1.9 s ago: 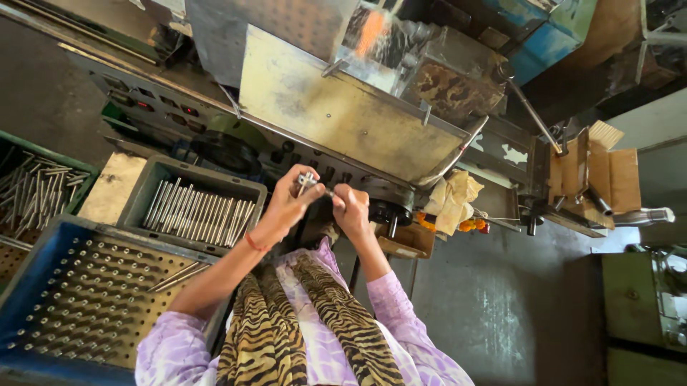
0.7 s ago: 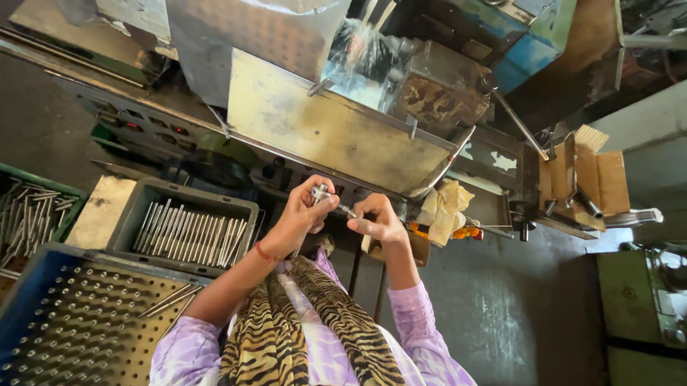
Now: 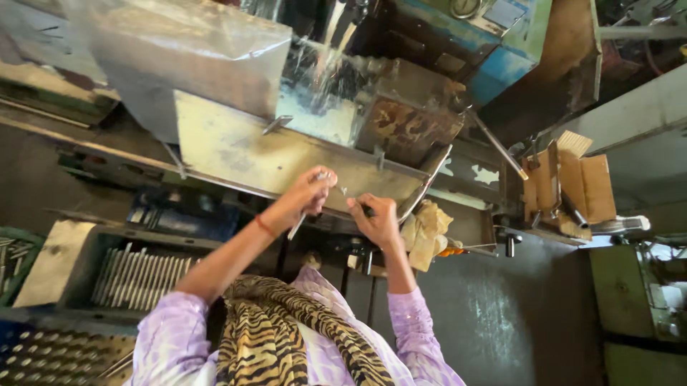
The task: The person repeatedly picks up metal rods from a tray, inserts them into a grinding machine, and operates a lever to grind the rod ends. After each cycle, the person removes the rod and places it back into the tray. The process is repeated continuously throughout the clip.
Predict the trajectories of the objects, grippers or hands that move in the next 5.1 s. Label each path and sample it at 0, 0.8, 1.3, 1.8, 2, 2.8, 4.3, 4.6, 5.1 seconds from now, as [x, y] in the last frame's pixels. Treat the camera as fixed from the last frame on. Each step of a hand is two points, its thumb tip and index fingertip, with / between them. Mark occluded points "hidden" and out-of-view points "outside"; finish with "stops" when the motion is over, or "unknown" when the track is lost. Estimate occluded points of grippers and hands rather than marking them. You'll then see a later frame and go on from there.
long steel machine lever: [499, 147] [493, 137] [491, 135] [492, 130] [492, 129] [494, 124] [508, 136] stops
steel rod: [302, 219] [330, 83] [327, 76] [336, 66] [338, 55] [320, 49] [328, 37] [328, 37] hidden
steel rod: hidden [326, 44] [324, 45] [332, 49] [346, 50] [316, 52] [303, 89] [228, 162] [218, 225]
ring-shaped metal drive clamp: [326, 178] [316, 54] [314, 52] [319, 33] [321, 31] [303, 39] [306, 28] [306, 28] hidden
ring-shaped metal drive clamp: hidden [303, 34] [304, 34] [325, 24] [333, 26] [297, 38] [291, 92] [221, 170] [189, 233]
small dark tightening key: [367, 210] hidden hidden hidden hidden hidden hidden [401, 160] [283, 205]
left hand: [333, 180]/[330, 181] [333, 43]/[326, 38] [328, 42]/[319, 36] [343, 37]/[332, 26] [347, 39]/[334, 26] [326, 36]/[303, 31] [310, 95]/[300, 108] [231, 158]/[234, 177] [171, 210]/[166, 199]
right hand: [349, 203]/[357, 212] [516, 144]/[514, 162] [520, 147]/[516, 165] [526, 143]/[521, 160] [525, 144]/[520, 159] [527, 144]/[521, 160] [451, 242]/[449, 242] [397, 157]/[406, 156] [270, 204]/[267, 209]

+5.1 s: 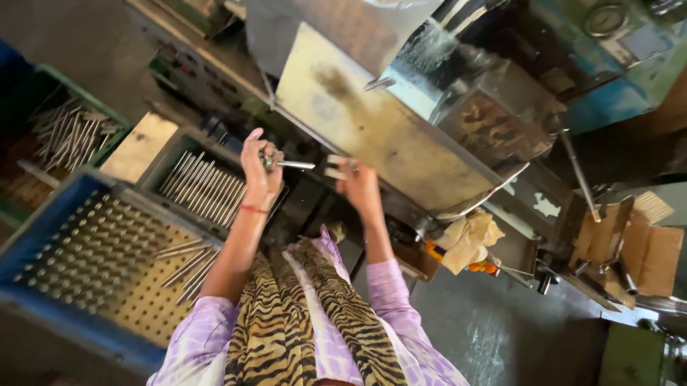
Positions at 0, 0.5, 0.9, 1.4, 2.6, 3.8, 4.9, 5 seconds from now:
steel rod: [292, 164] [287, 192] [326, 180] [356, 172] [270, 171] [229, 175] hidden hidden
ring-shaped metal drive clamp: [268, 162] [268, 189] [299, 174] [344, 159] [272, 171] [232, 175] [334, 223] [330, 222]
small dark tightening key: [353, 166] [318, 200] [343, 207] [381, 181] hidden hidden [356, 241] [351, 240]
left hand: [261, 137]/[259, 127] [265, 166]/[259, 170] [301, 148]/[290, 160] [353, 146]/[354, 144] [292, 166]/[279, 177] [244, 155]/[247, 175] [195, 277]/[189, 273] [202, 275]/[194, 280]
right hand: [343, 162]/[338, 165] [309, 192]/[309, 198] [337, 195]/[339, 196] [375, 170]/[369, 181] [447, 141]/[451, 138] [255, 172]/[258, 156] [347, 237]/[350, 233] [343, 236]/[347, 232]

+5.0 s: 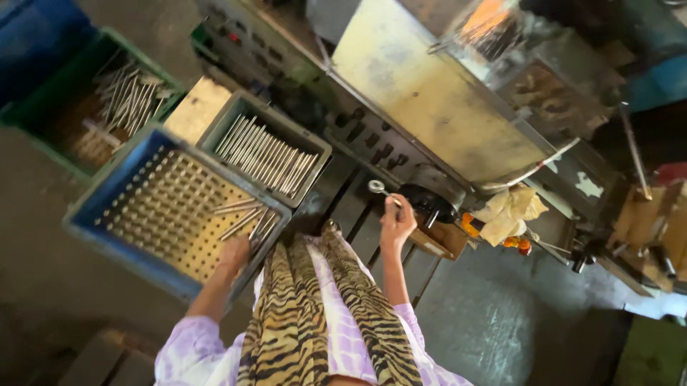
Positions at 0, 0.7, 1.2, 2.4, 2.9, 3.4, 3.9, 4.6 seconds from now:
long steel machine lever: [637, 153] [637, 153] [637, 153] [637, 153] [637, 153] [637, 153] [637, 153] [620, 162]
steel rod: hidden [337, 201] [401, 182] [496, 190] [487, 139] [492, 117] [493, 109] [492, 28]
ring-shaped metal drive clamp: [377, 187] [375, 171] [407, 182] [497, 188] [487, 140] [490, 120] [529, 85] [491, 4]
small dark tightening key: [396, 204] [401, 201] [430, 215] hidden hidden hidden hidden hidden
left hand: [257, 230]/[249, 235] [352, 178]/[358, 166] [410, 190]/[411, 180] [512, 201]/[509, 191] [500, 149]/[499, 146] [507, 127]/[504, 122] [543, 89]/[538, 87] outside
right hand: [389, 200]/[392, 197] [394, 188]/[391, 183] [427, 202]/[422, 196] [508, 211]/[507, 203] [487, 169]/[484, 177] [497, 160]/[493, 164] [560, 132]/[564, 138] [652, 184]/[634, 195]

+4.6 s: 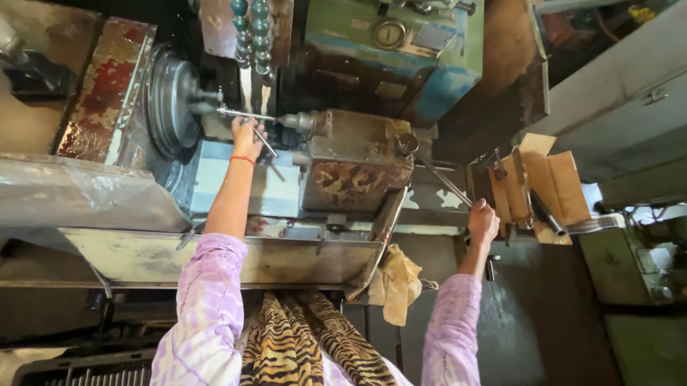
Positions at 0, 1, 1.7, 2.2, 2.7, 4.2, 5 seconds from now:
long steel machine lever: [450, 184] [451, 178] [448, 181] [448, 184] [448, 181] [453, 200] [453, 200]
steel rod: [248, 115] [239, 121] [237, 119] [233, 121] [233, 120] [204, 316] outside
steel rod: [263, 140] [251, 117] [250, 114] [249, 115] [251, 115] [232, 133] hidden
ring-shaped metal drive clamp: [222, 108] [212, 116] [210, 115] [206, 119] [205, 117] [208, 318] outside
ring-shaped metal drive clamp: [245, 123] [224, 111] [222, 109] [220, 111] [220, 110] [203, 130] hidden
left hand: [255, 109]/[244, 104] [244, 106]/[222, 103] [244, 105]/[219, 103] [231, 100]/[213, 103] [231, 102]/[214, 103] [234, 291]/[232, 302] outside
right hand: [482, 196]/[478, 206] [493, 192]/[485, 201] [475, 205]/[485, 203] [472, 200]/[480, 207] [468, 199]/[480, 203] [265, 298]/[259, 305] [187, 385]/outside

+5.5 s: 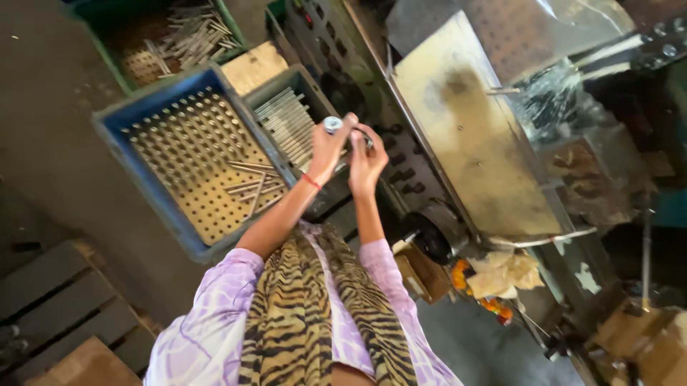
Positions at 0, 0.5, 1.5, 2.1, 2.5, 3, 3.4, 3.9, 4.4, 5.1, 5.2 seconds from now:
steel rod: [333, 125] [324, 154] hidden hidden hidden hidden hidden hidden hidden hidden hidden
steel rod: hidden hidden [308, 169] [342, 157] [343, 142] [352, 154] [360, 151] [370, 167] [395, 184] [356, 190] [336, 182]
ring-shaped metal drive clamp: [336, 127] [398, 147] [351, 147] [349, 159] [352, 141] [360, 152] [368, 149] [377, 167] [401, 183] [367, 164] [339, 157]
small dark tightening key: hidden hidden [374, 171] hidden hidden hidden hidden hidden hidden [430, 258] [428, 267]
left hand: [351, 117]/[347, 134] [324, 150]/[331, 143] [313, 145]/[323, 141] [352, 169]/[352, 153] [358, 151]/[357, 145] [370, 165]/[367, 153] [375, 165]/[374, 156] [384, 180]/[387, 168] [411, 200]/[407, 192] [369, 160]/[353, 172] [341, 154]/[333, 166]
right hand: [359, 128]/[361, 122] [413, 166]/[415, 163] [366, 162]/[367, 157] [373, 171]/[364, 168] [387, 166]/[373, 171] [382, 178]/[386, 169] [386, 176]/[391, 169] [395, 216]/[396, 210] [423, 226]/[415, 228] [424, 244]/[425, 250] [422, 253]/[422, 259]

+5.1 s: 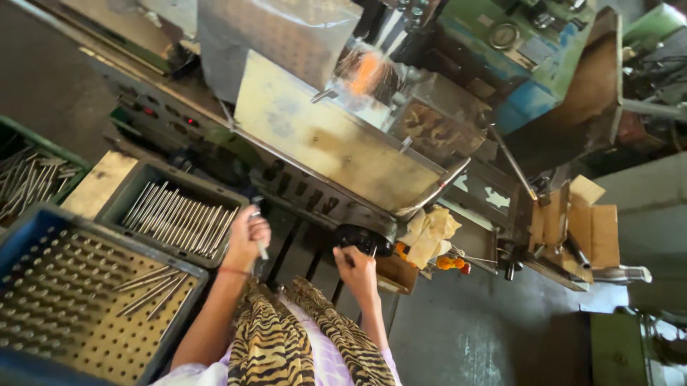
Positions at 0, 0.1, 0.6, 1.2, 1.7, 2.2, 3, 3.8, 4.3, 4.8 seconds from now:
steel rod: hidden hidden hidden hidden hidden [374, 56] [369, 57] [389, 63] [371, 66] [363, 58]
steel rod: [259, 238] [237, 241] [220, 226] [263, 172] [374, 95] [368, 84] [368, 83] [383, 63] [377, 65] [370, 55]
ring-shaped metal drive clamp: [255, 209] [227, 217] [212, 200] [276, 146] [371, 69] [361, 59] [361, 60] [369, 41] [364, 49] [356, 45]
ring-shaped metal drive clamp: hidden hidden hidden hidden hidden [355, 43] [352, 46] [378, 41] [355, 50] [347, 46]
small dark tightening key: [349, 258] [354, 267] [328, 244] [398, 193] hidden hidden hidden hidden hidden hidden
left hand: [256, 205]/[247, 223] [227, 213]/[226, 228] [210, 189]/[207, 207] [286, 152]/[283, 148] [386, 68]/[375, 65] [377, 49]/[364, 49] [374, 51]/[366, 50] [391, 53]/[379, 43] [381, 51]/[366, 48] [374, 46]/[355, 41]
right hand: [336, 250]/[342, 254] [341, 258]/[346, 264] [317, 234]/[324, 241] [389, 181]/[394, 188] [533, 166]/[537, 176] [530, 171]/[524, 186] [530, 175]/[524, 189] [534, 177]/[527, 190] [535, 174]/[528, 187] [528, 178]/[522, 192]

